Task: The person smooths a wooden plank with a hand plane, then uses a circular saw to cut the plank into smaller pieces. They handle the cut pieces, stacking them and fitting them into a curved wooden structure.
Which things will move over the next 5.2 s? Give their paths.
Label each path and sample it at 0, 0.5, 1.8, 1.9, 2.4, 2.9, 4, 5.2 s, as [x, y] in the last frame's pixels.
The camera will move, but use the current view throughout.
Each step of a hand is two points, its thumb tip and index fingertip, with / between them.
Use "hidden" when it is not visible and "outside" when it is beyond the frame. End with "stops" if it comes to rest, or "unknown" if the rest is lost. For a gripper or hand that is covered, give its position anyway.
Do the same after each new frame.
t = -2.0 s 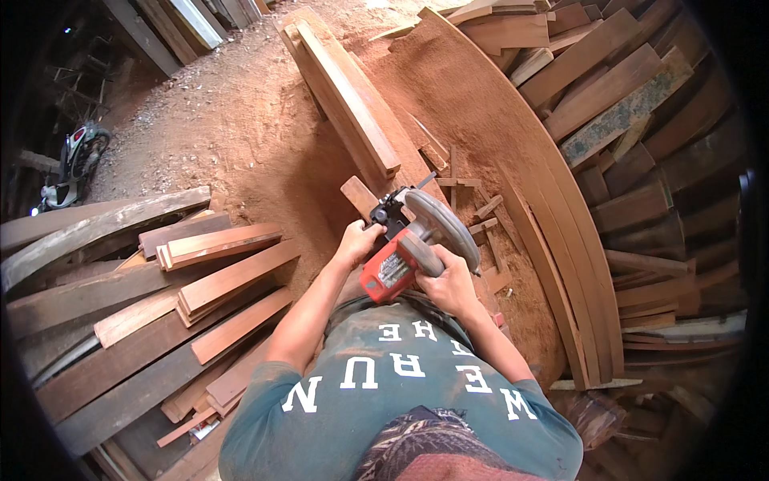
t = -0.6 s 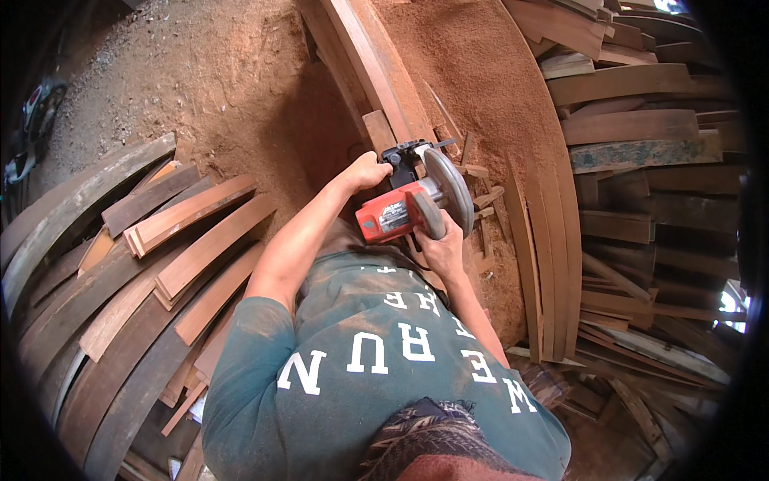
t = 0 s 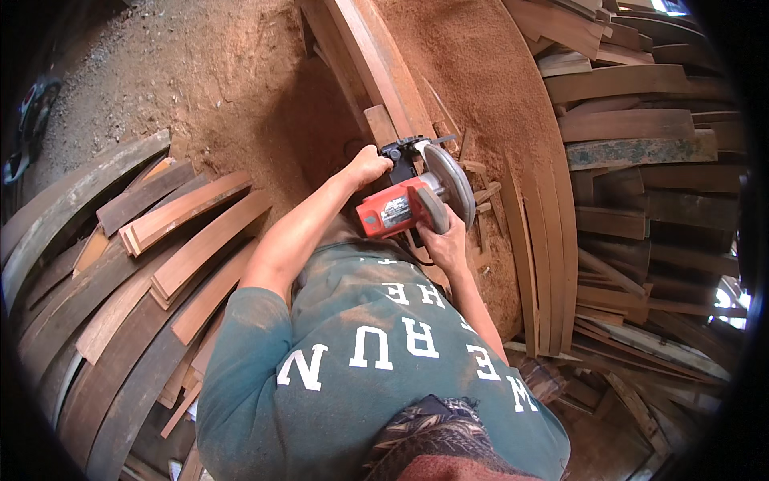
left hand: [391, 165]/[383, 165] [391, 169]/[382, 170] [389, 164]/[375, 152] [396, 164]/[381, 149] [394, 162]/[388, 150] [391, 161]/[387, 148] [390, 160]/[379, 154] [365, 166]/[360, 180]

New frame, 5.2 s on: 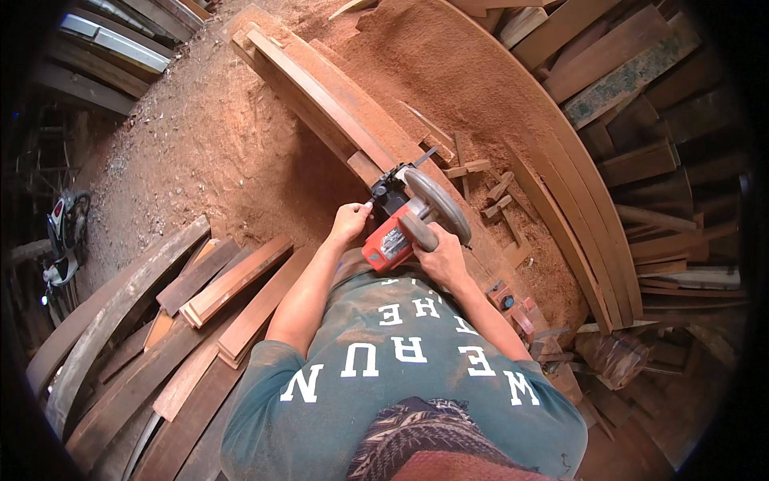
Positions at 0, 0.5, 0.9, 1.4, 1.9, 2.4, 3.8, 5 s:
red circular saw: [408, 220] [406, 214] [422, 233] [423, 234] [423, 235] [413, 220] [411, 219] [389, 194]
left hand: [369, 203]/[371, 216] [364, 198]/[367, 211] [384, 220]/[387, 232] [384, 220]/[386, 232] [384, 220]/[380, 228] [371, 205]/[372, 215] [369, 206]/[372, 214] [346, 183]/[349, 189]
right hand: [416, 244]/[420, 233] [412, 237]/[415, 227] [429, 258]/[433, 246] [429, 261]/[434, 249] [430, 262]/[434, 250] [421, 246]/[425, 237] [418, 248]/[422, 237] [394, 226]/[397, 213]

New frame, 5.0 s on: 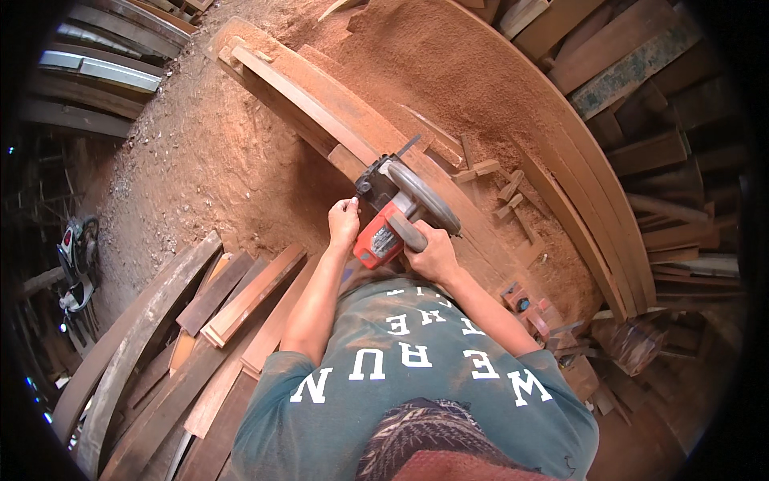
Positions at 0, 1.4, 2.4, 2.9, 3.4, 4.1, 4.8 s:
red circular saw: [399, 209] [382, 193] [369, 182] [363, 176] [354, 172] [347, 168] [334, 156]
left hand: [354, 198]/[358, 204] [340, 184]/[344, 190] [327, 175]/[332, 182] [322, 170]/[326, 178] [311, 165]/[317, 173] [304, 160]/[310, 167] [297, 151]/[302, 158]
right hand: [406, 245]/[408, 232] [389, 226]/[391, 215] [373, 216]/[372, 199] [365, 208]/[366, 194] [354, 205]/[356, 187] [347, 199]/[350, 187] [334, 185]/[336, 171]

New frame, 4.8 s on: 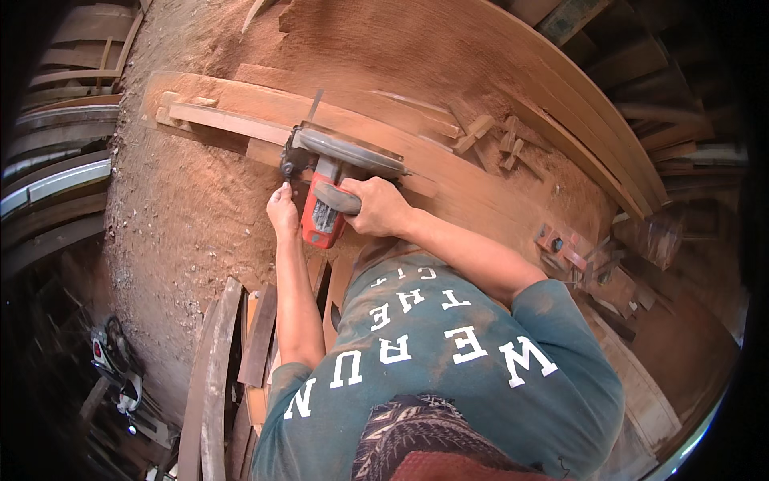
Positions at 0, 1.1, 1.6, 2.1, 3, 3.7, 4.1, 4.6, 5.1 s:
red circular saw: [329, 176] [313, 160] [308, 157] [301, 158] [294, 151] [289, 147] [283, 144] [278, 141] [272, 140]
left hand: [285, 182]/[293, 186] [276, 168]/[284, 172] [270, 168]/[277, 171] [266, 168]/[274, 171] [265, 160]/[273, 164] [259, 159]/[266, 161] [255, 156]/[263, 159] [252, 153]/[260, 157] [246, 154]/[255, 156]
right hand: [347, 213]/[343, 197] [324, 193]/[319, 178] [316, 189]/[311, 176] [308, 189]/[304, 174] [301, 177]/[302, 167] [290, 172]/[291, 163] [282, 166]/[284, 158] [276, 162]/[278, 154] [268, 160]/[270, 152]

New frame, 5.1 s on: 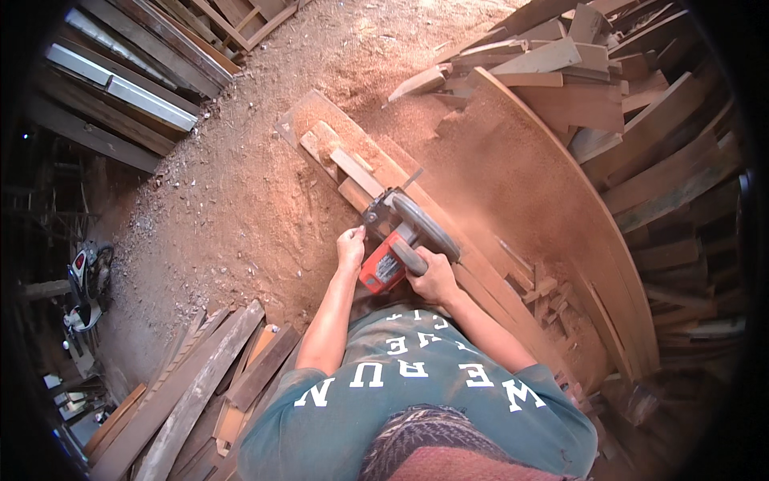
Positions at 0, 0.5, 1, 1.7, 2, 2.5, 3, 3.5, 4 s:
red circular saw: [402, 237] [397, 233] [391, 229] [383, 220] [381, 217] [375, 214] [370, 212] [365, 210] [354, 208]
left hand: [361, 226]/[366, 231] [354, 222]/[360, 228] [350, 218]/[355, 224] [345, 211]/[350, 216] [342, 209]/[348, 214] [336, 206]/[341, 211] [329, 203]/[334, 207] [325, 201]/[331, 208] [317, 197]/[323, 203]
right hand: [408, 267]/[411, 260] [403, 266]/[403, 255] [396, 261]/[396, 250] [387, 251]/[389, 241] [384, 246]/[386, 237] [377, 243]/[377, 233] [369, 242]/[370, 230] [365, 240]/[365, 228] [355, 238]/[357, 225]

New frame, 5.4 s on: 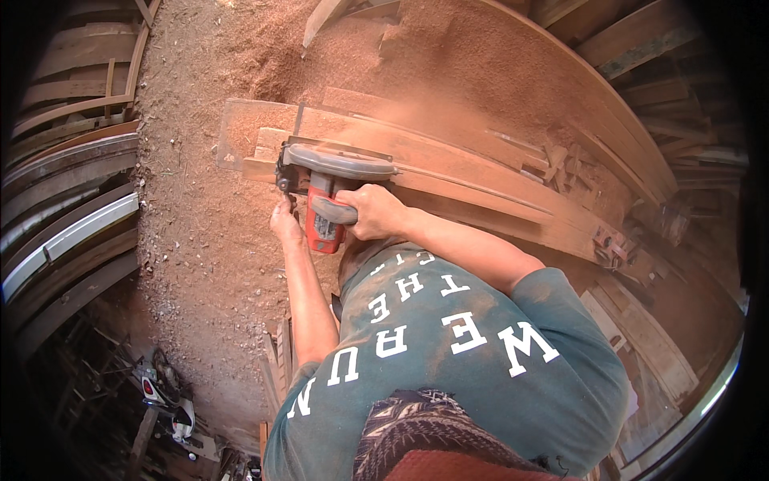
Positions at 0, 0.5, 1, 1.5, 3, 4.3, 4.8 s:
red circular saw: [327, 188] [309, 184] [255, 183] [456, 196] [597, 219] [604, 228] [605, 234]
long narrow wooden plank: [412, 180] [412, 180] [412, 180] [412, 180] [542, 233] [529, 228] [552, 226]
left hand: [283, 195]/[290, 195] [268, 194]/[277, 194] [224, 200]/[233, 195] [332, 202]/[331, 198] [456, 197]/[421, 176] [444, 181]/[451, 172] [421, 183]/[429, 152]
right hand: [349, 224]/[341, 208] [330, 217]/[327, 205] [276, 215]/[270, 201] [472, 224]/[467, 207] [605, 229]/[606, 218] [611, 238]/[611, 219] [612, 256]/[612, 246]

